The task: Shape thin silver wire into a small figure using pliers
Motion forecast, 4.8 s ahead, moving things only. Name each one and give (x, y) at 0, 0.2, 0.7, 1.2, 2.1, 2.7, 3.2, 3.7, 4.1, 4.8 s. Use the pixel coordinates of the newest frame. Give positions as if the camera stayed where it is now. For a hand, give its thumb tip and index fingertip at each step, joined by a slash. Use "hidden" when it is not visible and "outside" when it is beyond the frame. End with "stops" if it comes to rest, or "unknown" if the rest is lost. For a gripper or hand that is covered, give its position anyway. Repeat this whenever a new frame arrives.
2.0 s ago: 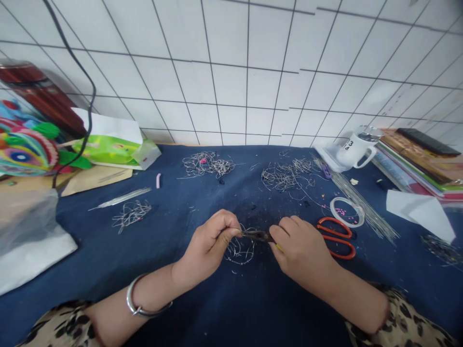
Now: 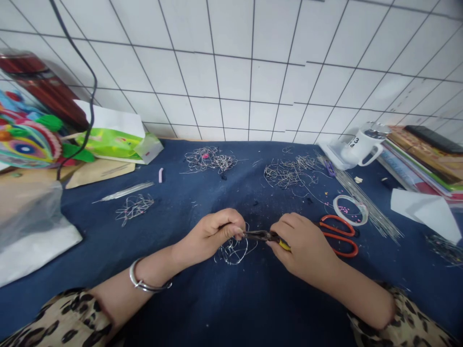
looped silver wire figure: (235, 247) (235, 251) (235, 253) (238, 248) (241, 244) (249, 243) (257, 241) (261, 239) (254, 240) (224, 216)
left hand: (240, 227)/(242, 235) (242, 231)/(244, 239) (244, 234)/(245, 241) (245, 230)/(245, 236) (242, 226)/(245, 231) (243, 223)/(244, 227) (247, 236)/(253, 242) (246, 241)/(255, 246) (246, 232)/(250, 236) (221, 200)/(221, 202)
right hand: (272, 240)/(274, 238) (270, 241)/(273, 241) (269, 246)/(275, 247) (272, 244)/(277, 246) (274, 239)/(280, 239) (262, 249)/(264, 242) (271, 243)/(267, 241) (272, 241)/(268, 238) (269, 241)/(264, 238) (264, 246)/(268, 239)

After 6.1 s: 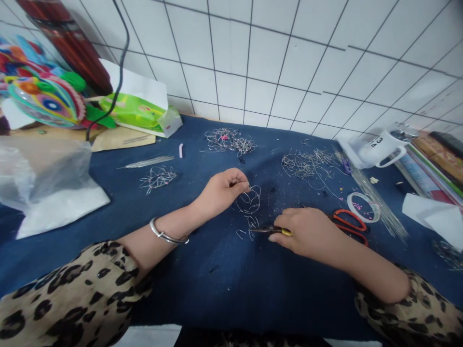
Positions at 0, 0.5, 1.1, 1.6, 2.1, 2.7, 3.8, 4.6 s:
yellow-handled pliers: (276, 229) (291, 229) (295, 225) (304, 216) (308, 209) stops
looped silver wire figure: (248, 199) (250, 200) (252, 199) (263, 199) (264, 199) (257, 203) (262, 209) (266, 210)
small bent silver wire piece: (252, 230) (252, 230) (267, 222) (279, 209) (285, 198) stops
left hand: (246, 185)/(249, 187) (250, 184)/(249, 186) (252, 185)/(250, 188) (255, 187)/(257, 190) (258, 191)/(258, 193) (255, 188)/(258, 188) (262, 199)/(266, 201) (264, 202)/(271, 200)
right hand: (273, 236)/(283, 234) (291, 233)/(300, 233) (290, 231)/(297, 233) (303, 222)/(305, 222) (306, 214)/(310, 218) (305, 213)/(307, 215) (306, 215)/(307, 217) (304, 216)/(306, 219)

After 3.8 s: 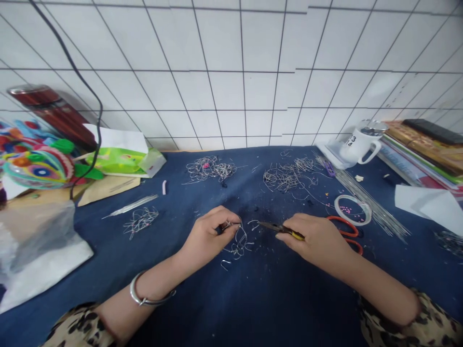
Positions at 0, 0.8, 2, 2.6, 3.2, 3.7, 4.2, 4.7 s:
yellow-handled pliers: (284, 229) (283, 230) (280, 231) (290, 232) (253, 234) (258, 229) (261, 229) (255, 226)
looped silver wire figure: (237, 236) (240, 237) (239, 237) (240, 240) (237, 246) (241, 244) stops
small bent silver wire piece: (253, 225) (251, 225) (250, 226) hidden hidden hidden (246, 232) (245, 230)
left hand: (235, 225)/(241, 226) (238, 228)/(244, 225) (232, 229)/(239, 227) (232, 232)/(239, 228) (233, 235)/(238, 232) (241, 234)/(244, 232) (239, 236)/(241, 236) (233, 232)/(240, 232)
right hand: (281, 234)/(286, 234) (279, 236)/(284, 238) (277, 236)/(283, 237) (288, 237)/(297, 236) (242, 249)/(245, 236) (252, 236)/(252, 239) (253, 235)/(253, 238) (253, 236)/(248, 243)

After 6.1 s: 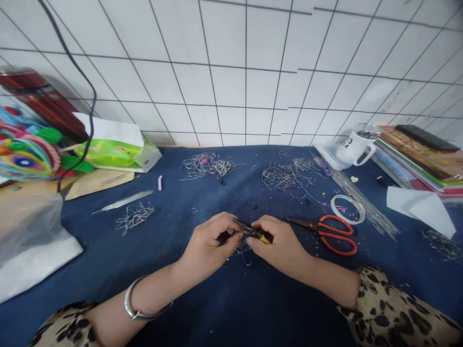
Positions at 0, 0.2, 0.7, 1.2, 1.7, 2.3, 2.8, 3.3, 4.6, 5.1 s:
yellow-handled pliers: (256, 232) (258, 230) (260, 229) (257, 233) (256, 239) (262, 230) (261, 230) (262, 229) (261, 228) (266, 227)
looped silver wire figure: (242, 245) (243, 245) (243, 249) (244, 255) (240, 265) (244, 254) (243, 254) (244, 248) (242, 244) (240, 239)
left hand: (239, 234)/(242, 236) (241, 234)/(248, 233) (241, 237)/(244, 237) (241, 247)/(246, 244) (241, 252)/(235, 247) (243, 249)/(247, 238) (242, 249)/(245, 237) (244, 241)/(244, 233) (241, 233)/(242, 234) (237, 229)/(239, 232)
right hand: (250, 240)/(249, 236) (252, 238)/(251, 237) (252, 238)/(254, 241) (250, 242)/(254, 246) (248, 245)/(253, 249) (254, 238)/(256, 242) (253, 239)/(256, 243) (254, 236)/(256, 239) (253, 236)/(254, 238) (259, 239)/(251, 228)

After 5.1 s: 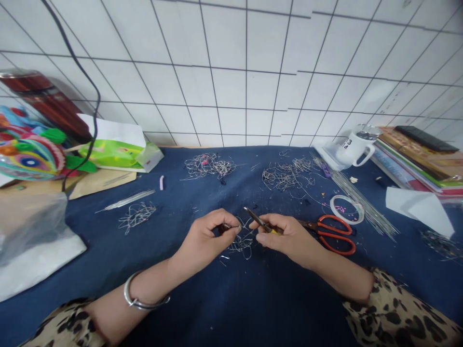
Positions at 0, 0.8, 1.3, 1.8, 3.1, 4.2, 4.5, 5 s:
yellow-handled pliers: (265, 227) (287, 236) (284, 233) (280, 224) (264, 219) stops
looped silver wire figure: (240, 238) (240, 227) (240, 226) (239, 226) (239, 225) (241, 228) stops
small bent silver wire piece: (251, 229) (257, 231) (256, 231) (255, 214) (245, 214) stops
left hand: (237, 228)/(239, 230) (233, 223)/(235, 223) (232, 223)/(235, 224) (231, 223)/(235, 226) (233, 220)/(235, 221) (236, 221)/(242, 222) (237, 222)/(243, 224) (236, 222)/(241, 227)
right hand: (259, 237)/(251, 227) (279, 236)/(290, 249) (275, 236)/(285, 246) (280, 225)/(287, 234) (270, 225)/(270, 216) (268, 224)/(273, 226) stops

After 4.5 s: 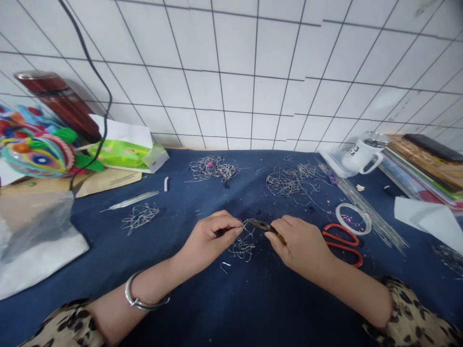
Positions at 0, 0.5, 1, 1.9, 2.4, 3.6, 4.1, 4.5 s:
yellow-handled pliers: (268, 227) (268, 228) (268, 230) (267, 235) (266, 238) (266, 240) stops
looped silver wire figure: (243, 237) (243, 237) (243, 238) (239, 249) (239, 254) (240, 247) (235, 254) (233, 259)
left hand: (240, 229)/(246, 231) (239, 229)/(244, 235) (238, 230)/(242, 237) (239, 236)/(243, 243) (240, 239)/(242, 247) (239, 234)/(242, 241) (240, 237)/(241, 245) (241, 242)/(240, 251)
right hand: (271, 233)/(276, 236) (271, 233)/(276, 236) (269, 236)/(273, 235) (269, 241)/(270, 230) (268, 243)/(269, 230) (265, 245)/(272, 249) (264, 247)/(268, 247) (264, 248)/(268, 241)

